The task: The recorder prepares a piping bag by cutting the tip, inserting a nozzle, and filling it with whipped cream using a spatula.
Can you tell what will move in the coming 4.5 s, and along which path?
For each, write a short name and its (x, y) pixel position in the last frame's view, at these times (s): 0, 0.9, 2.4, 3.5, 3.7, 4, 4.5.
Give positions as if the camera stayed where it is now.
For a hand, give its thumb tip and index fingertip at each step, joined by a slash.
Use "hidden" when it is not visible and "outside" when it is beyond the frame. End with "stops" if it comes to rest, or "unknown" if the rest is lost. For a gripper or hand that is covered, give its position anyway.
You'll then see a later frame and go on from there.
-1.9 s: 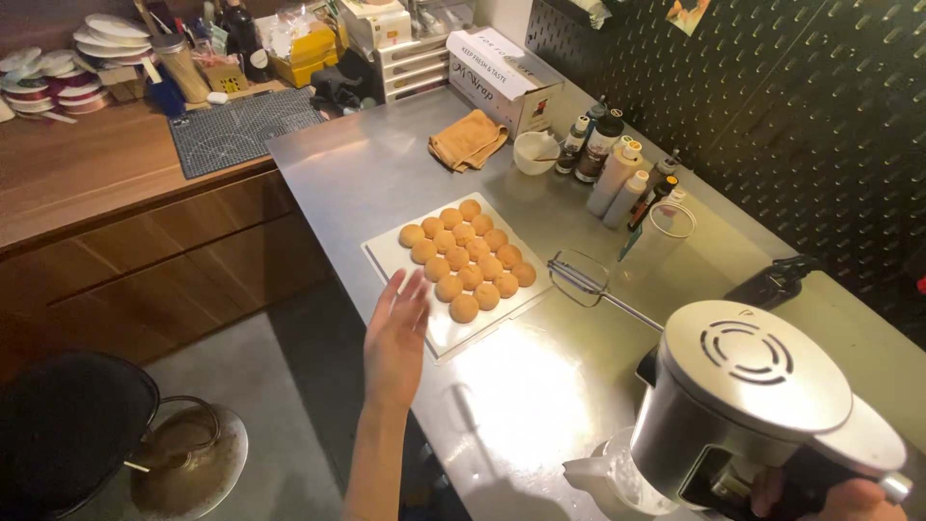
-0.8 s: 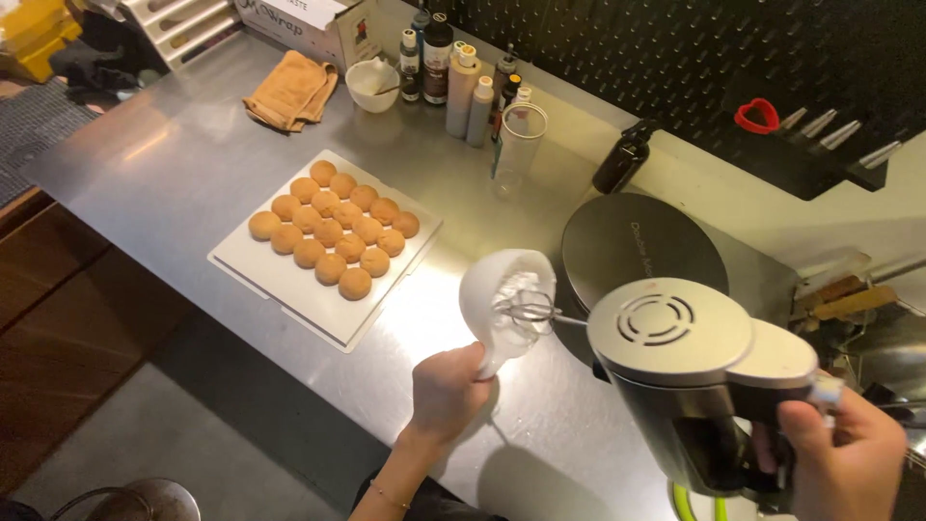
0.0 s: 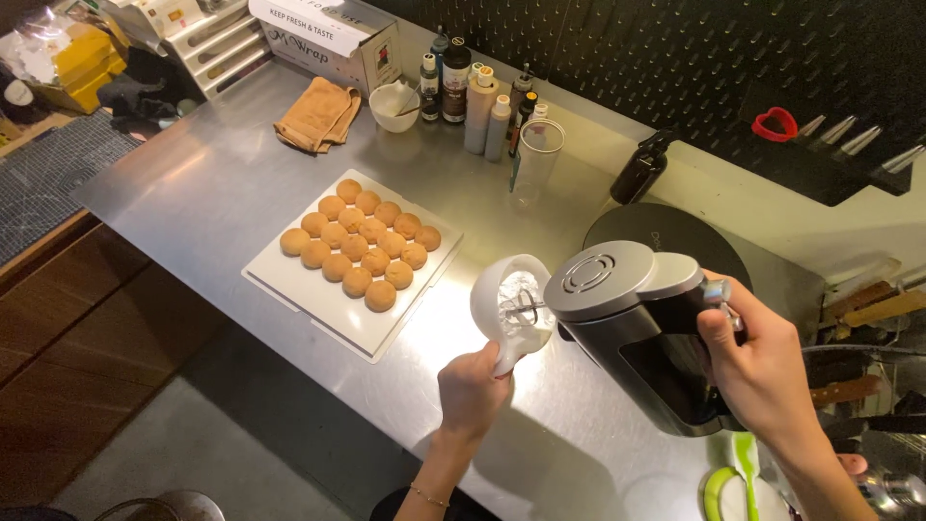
silver and black hand mixer: (644, 333) (631, 335) (633, 345) (625, 350) (621, 339) (621, 333) (618, 357)
white measuring jug of whipped cream: (512, 304) (495, 312) (486, 301) stops
left hand: (512, 356)/(496, 364) (502, 357)/(479, 362) (481, 352)/(464, 359) (485, 348)/(469, 354) (480, 350)/(466, 357) (481, 350)/(465, 358) (491, 350)/(464, 359)
right hand: (704, 306)/(685, 279) (643, 325)/(652, 288) (646, 346)/(664, 298) (642, 346)/(664, 305) (639, 335)/(668, 286) (639, 335)/(670, 284) (640, 358)/(661, 306)

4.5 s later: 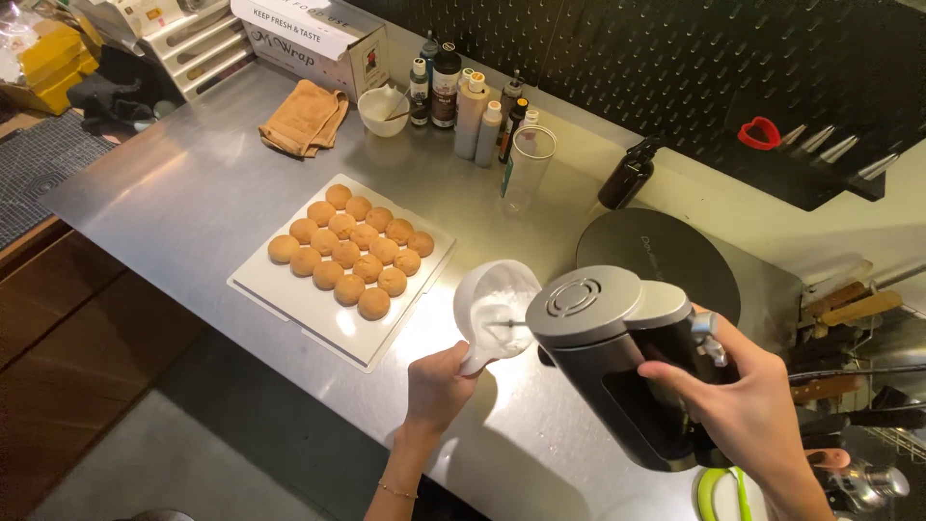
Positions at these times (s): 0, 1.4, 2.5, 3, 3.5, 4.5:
left hand: (494, 357)/(467, 366) (499, 349)/(468, 354) (499, 352)/(470, 354) (480, 351)/(467, 355) stops
right hand: (648, 362)/(666, 310) (645, 352)/(664, 320) (648, 355)/(677, 316) (645, 356)/(675, 318) (649, 350)/(669, 331) (635, 378)/(666, 336)

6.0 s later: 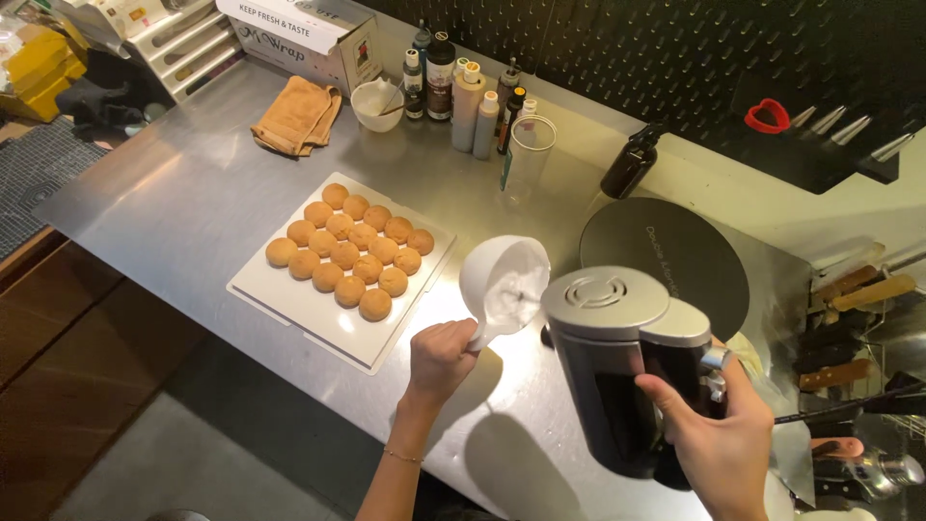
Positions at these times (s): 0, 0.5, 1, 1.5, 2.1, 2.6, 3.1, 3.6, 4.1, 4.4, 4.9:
white measuring jug of whipped cream: (505, 285) (498, 296) (499, 291) (503, 292) (492, 290) (509, 303) (501, 302) (508, 314) (506, 305) (505, 307) (513, 319)
left hand: (473, 338)/(461, 343) (462, 345)/(452, 351) (472, 342)/(457, 350) (475, 342)/(461, 351) (464, 342)/(453, 347) (482, 349)/(465, 356) (471, 352)/(459, 356) (482, 360)/(466, 362) (492, 350)/(464, 351) (493, 349)/(466, 349) (505, 363)/(478, 357)
right hand: (651, 374)/(684, 342) (651, 381)/(685, 347) (655, 382)/(696, 348) (646, 385)/(679, 352) (655, 388)/(683, 363) (653, 380)/(687, 350) (645, 381)/(684, 344) (638, 379)/(673, 340) (648, 388)/(676, 347) (644, 391)/(675, 341) (649, 378)/(680, 338)

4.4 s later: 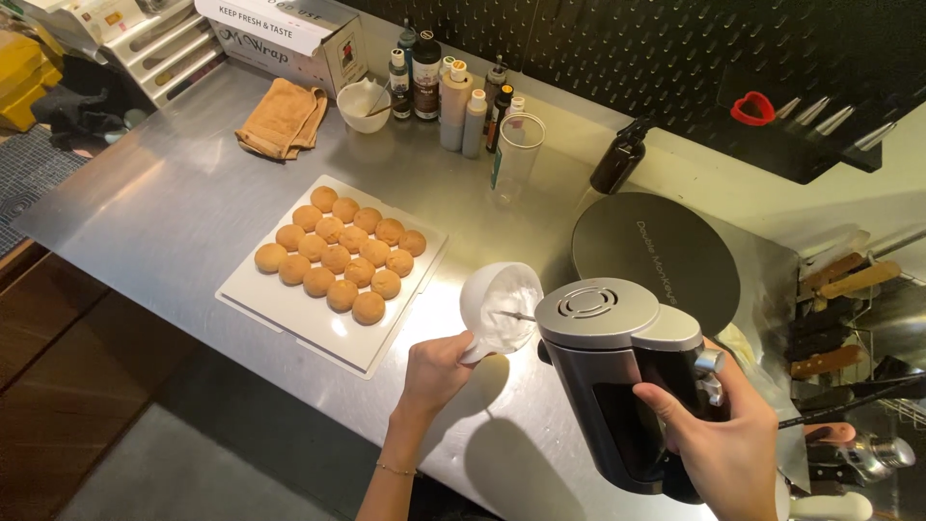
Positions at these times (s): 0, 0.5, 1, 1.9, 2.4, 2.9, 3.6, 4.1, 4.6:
silver and black hand mixer: (627, 385) (633, 375) (638, 380) (643, 378) (699, 392) outside outside outside hidden
white measuring jug of whipped cream: (501, 308) (509, 321) (507, 313) (492, 302) (479, 333) hidden hidden hidden (479, 352)
left hand: (489, 351)/(463, 352) (502, 365)/(475, 360) (500, 361)/(470, 360) (490, 350)/(457, 351) (480, 366)/(467, 355) (675, 270)/(684, 240) outside outside unknown
right hand: (642, 389)/(671, 338) (646, 375)/(676, 335) (654, 377)/(680, 342) (762, 351)/(695, 356) (789, 432)/(781, 377) outside outside outside (870, 309)/(866, 310)

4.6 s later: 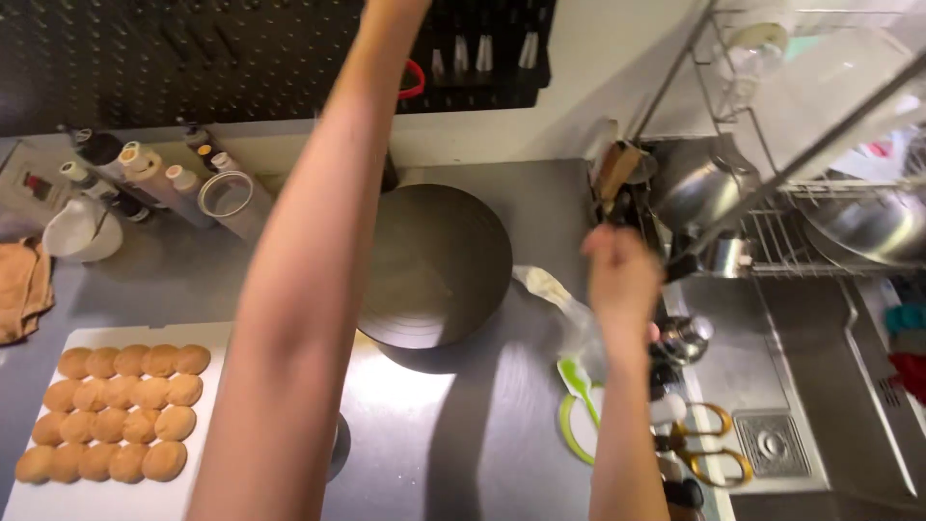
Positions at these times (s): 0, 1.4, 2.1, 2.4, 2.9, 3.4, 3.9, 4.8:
clear piping bag with metal nozzle: (561, 304) (308, 368) (351, 437) (400, 417) (388, 398) (256, 345) (323, 463) (377, 500)
right hand: (590, 237)/(594, 236) (212, 436)/(197, 499) (254, 430)/(270, 403) (324, 385)/(320, 421) (310, 368)/(311, 403) (202, 485)/(221, 439) (268, 482)/(271, 426) (297, 431)/(309, 370)

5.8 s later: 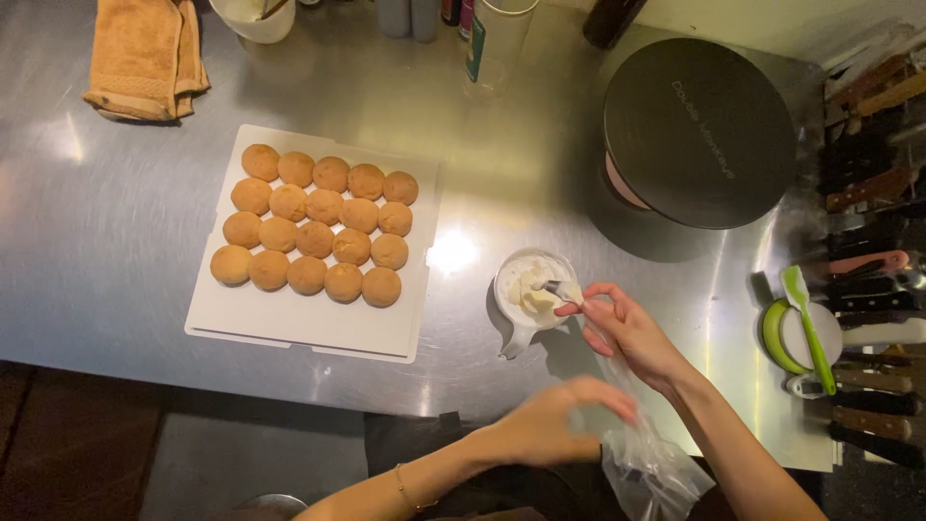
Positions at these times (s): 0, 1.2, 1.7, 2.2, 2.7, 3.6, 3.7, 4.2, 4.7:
clear piping bag with metal nozzle: (629, 412) (609, 401) (637, 386) (644, 387) (664, 404) (795, 438) (809, 477) outside outside
tall clear plastic cup: (498, 39) (498, 39) (498, 39) (498, 39) (498, 39) (506, 7) outside (768, 387) (895, 436)
left hand: (586, 436)/(618, 409) (539, 300)/(565, 307) (545, 306)/(577, 307) (555, 338)/(573, 336) (547, 374)/(538, 346) (532, 24)/outside (547, 24)/outside (757, 422)/(766, 325) outside
right hand: (591, 301)/(581, 299) (558, 317)/(561, 310) (562, 300)/(573, 291) (564, 306)/(573, 299) (562, 324)/(563, 314) (844, 419)/(861, 381) (866, 461)/(885, 429) outside/(907, 478) outside

